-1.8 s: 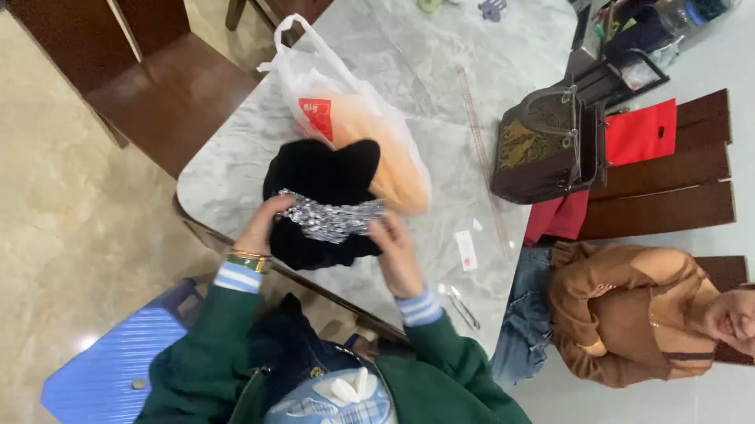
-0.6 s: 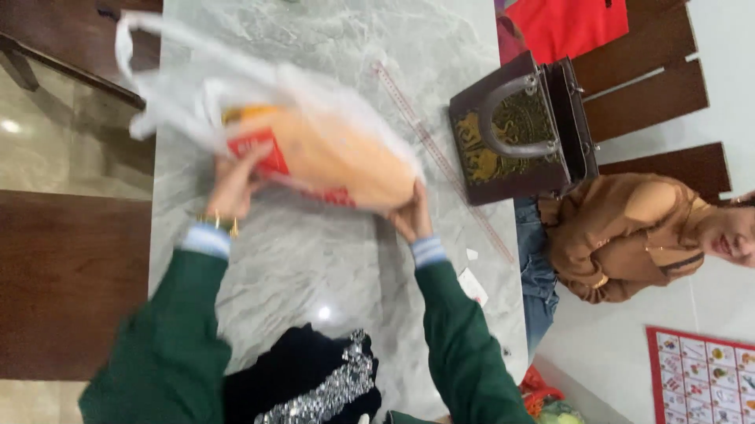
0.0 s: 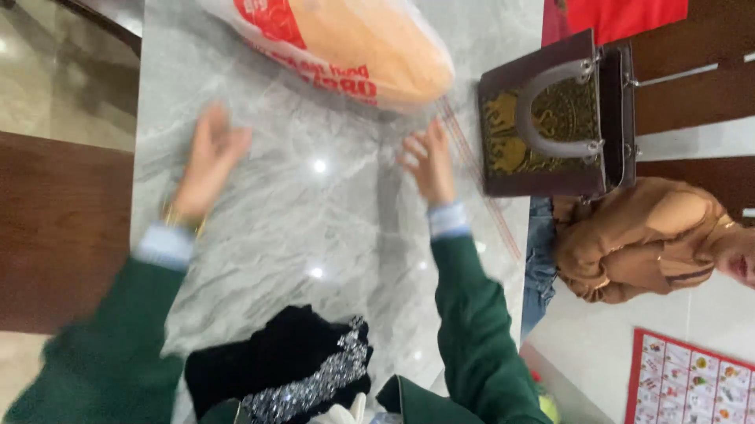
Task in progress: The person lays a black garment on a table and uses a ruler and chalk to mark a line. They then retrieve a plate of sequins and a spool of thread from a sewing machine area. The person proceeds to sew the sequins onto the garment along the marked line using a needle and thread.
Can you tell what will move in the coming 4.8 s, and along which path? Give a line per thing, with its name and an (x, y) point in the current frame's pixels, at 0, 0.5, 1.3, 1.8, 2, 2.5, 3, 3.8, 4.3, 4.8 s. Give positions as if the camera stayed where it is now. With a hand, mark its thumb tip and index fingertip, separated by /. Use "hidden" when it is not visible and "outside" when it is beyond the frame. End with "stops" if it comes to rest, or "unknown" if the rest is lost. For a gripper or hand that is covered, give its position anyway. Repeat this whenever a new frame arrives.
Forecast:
black garment with silver sequin trim: (283, 363) (284, 386) (287, 347) (233, 355) outside (286, 321) stops
left hand: (245, 137)/(219, 105) (220, 380)/(217, 353) (141, 324)/(158, 319) (19, 399)/(58, 341) outside (199, 253)/(178, 235) (267, 384)/(240, 313) (274, 291)/(272, 257) (218, 336)/(174, 317) (190, 340)/(173, 344)
right hand: (431, 127)/(435, 118) (333, 354)/(340, 347) (308, 413)/(314, 396) (391, 409)/(388, 386) outside (424, 299)/(435, 285) (343, 343)/(368, 301) (310, 363)/(307, 335) (317, 316)/(338, 277) (305, 294)/(317, 266)

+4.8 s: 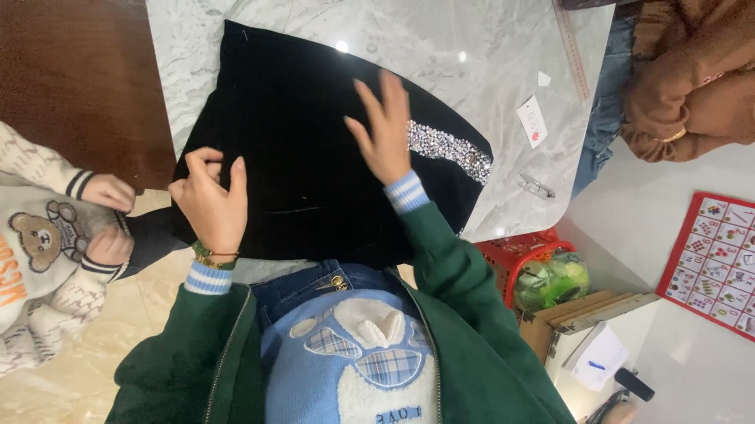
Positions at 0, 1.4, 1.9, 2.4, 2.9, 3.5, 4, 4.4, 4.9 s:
long clear ruler: (572, 52) (572, 52) (572, 52) (572, 52) (572, 52) (572, 52) (575, 13) (573, 25) (565, 68)
white tailor's chalk: (543, 79) (543, 79) (543, 79) (543, 79) (543, 79) (546, 79) (566, 64) (564, 71) (544, 160)
left hand: (237, 161)/(220, 162) (291, 121)/(275, 69) (313, 131)/(278, 74) (368, 200)/(359, 139) (389, 162)/(387, 99) (360, 209)/(345, 155) (371, 245)/(377, 206) (369, 248)/(371, 215) (322, 164)/(323, 143)
right hand: (348, 116)/(359, 82) (307, 198)/(301, 157) (342, 215)/(343, 178) (389, 201)/(395, 169) (395, 170)/(405, 136) (540, 85)/(549, 80) (559, 66)/(570, 68) (559, 73)/(569, 76) (532, 163)/(538, 170)

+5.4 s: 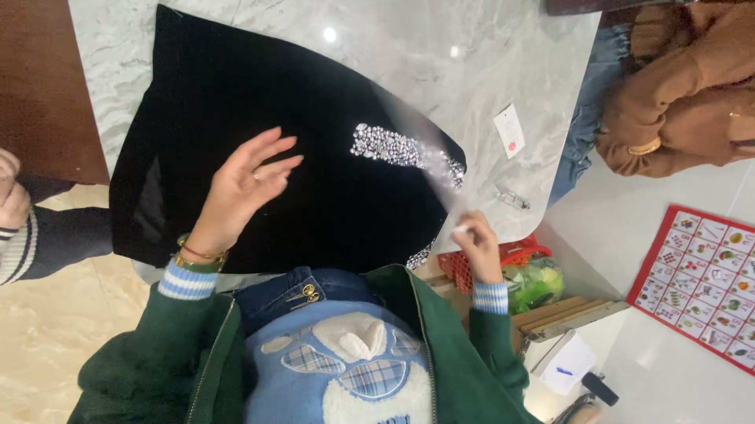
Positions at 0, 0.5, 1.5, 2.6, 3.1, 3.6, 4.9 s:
long clear ruler: (407, 127) (219, 114) (229, 83) (209, 71) (232, 170) (219, 176) (241, 85)
white tailor's chalk: (461, 228) (402, 152) (362, 117) (330, 112) (404, 147) (356, 196) (382, 115)
left hand: (286, 180)/(278, 130) (206, 109)/(197, 106) (187, 78)/(167, 80) (192, 72)/(179, 77) (154, 137)/(149, 135) (123, 150)/(110, 150) (198, 93)/(172, 94)
right hand: (449, 232)/(455, 232) (394, 156)/(402, 156) (365, 122)/(363, 118) (340, 110)/(340, 114) (404, 152)/(404, 148) (357, 200)/(358, 200) (381, 119)/(382, 124)

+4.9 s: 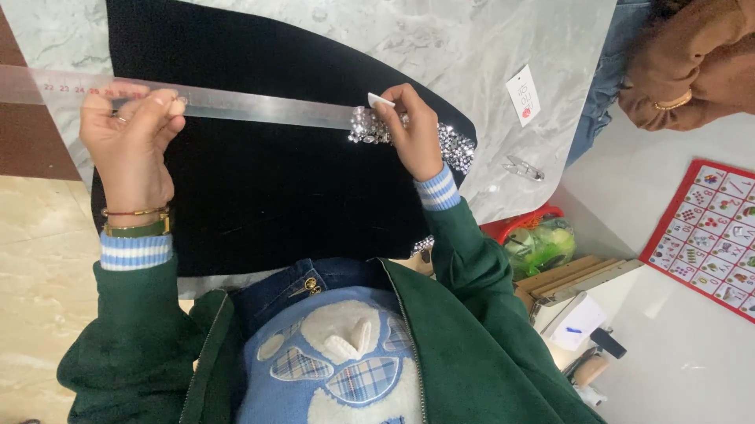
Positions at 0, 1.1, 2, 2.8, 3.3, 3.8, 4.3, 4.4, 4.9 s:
long clear ruler: (201, 102) (184, 88) (171, 82) (168, 183) (168, 148) (169, 141) (167, 139) (165, 136) (189, 179)
white tailor's chalk: (379, 101) (352, 103) hidden (344, 205) (357, 152) (317, 137) (269, 133) (274, 131) (410, 159)
left hand: (165, 90)/(137, 95) (168, 75)/(141, 78) (171, 75)/(146, 76) (181, 181)/(172, 172) (168, 137)/(146, 137) (166, 131)/(146, 131) (169, 134)/(148, 129) (168, 131)/(146, 125) (157, 171)/(141, 170)
right hand: (378, 102)/(380, 106) (361, 101)/(360, 104) (396, 108)/(389, 115) (345, 208)/(343, 205) (358, 153)/(355, 151) (326, 135)/(325, 133) (277, 130)/(279, 135) (282, 130)/(285, 137) (410, 161)/(412, 160)

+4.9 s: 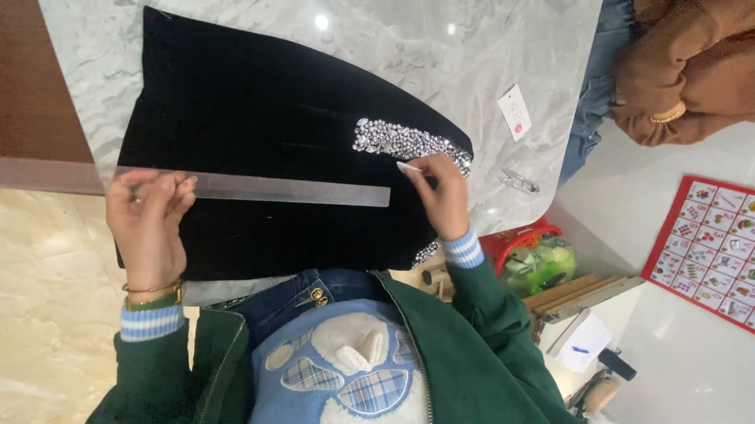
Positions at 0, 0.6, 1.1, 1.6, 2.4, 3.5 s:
long clear ruler: (198, 185) (195, 146) (187, 147) (194, 149) (198, 107) (170, 119)
white tailor's chalk: (407, 167) (353, 146) (342, 149) (398, 127) (358, 113) (352, 106)
left hand: (169, 176)/(154, 175) (186, 136)/(168, 140) (191, 137)/(172, 140) (189, 137)/(171, 143) (185, 96)/(155, 88) (179, 114)/(157, 109)
right hand: (407, 169)/(408, 168) (357, 148)/(356, 146) (349, 146)/(351, 149) (403, 128)/(405, 130) (362, 114)/(360, 116) (367, 102)/(366, 109)

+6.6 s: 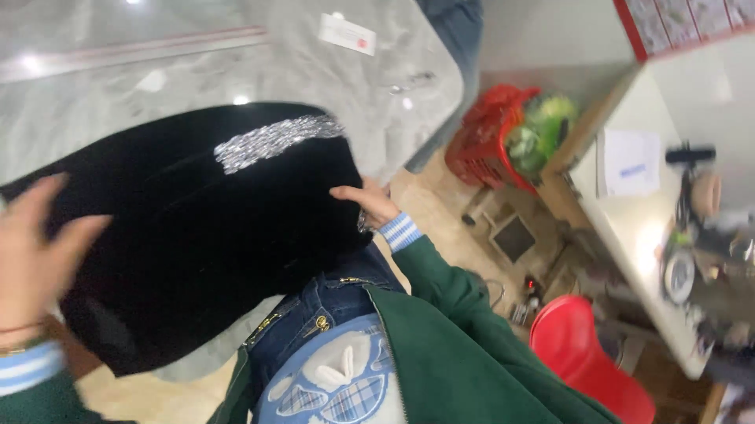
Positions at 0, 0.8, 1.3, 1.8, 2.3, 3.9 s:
black garment with silver sequin trim: (201, 230) (592, 288) (593, 305) (541, 242) (652, 225) hidden
left hand: (100, 220)/(64, 179) (488, 234)/(509, 198) (553, 281)/(545, 290) (517, 216)/(520, 206) (638, 219)/(634, 217) unknown
right hand: (333, 193)/(330, 181) (588, 331)/(575, 301) (634, 318)/(616, 298) (658, 295)/(650, 298) (665, 303)/(666, 305) (654, 303)/(662, 299)

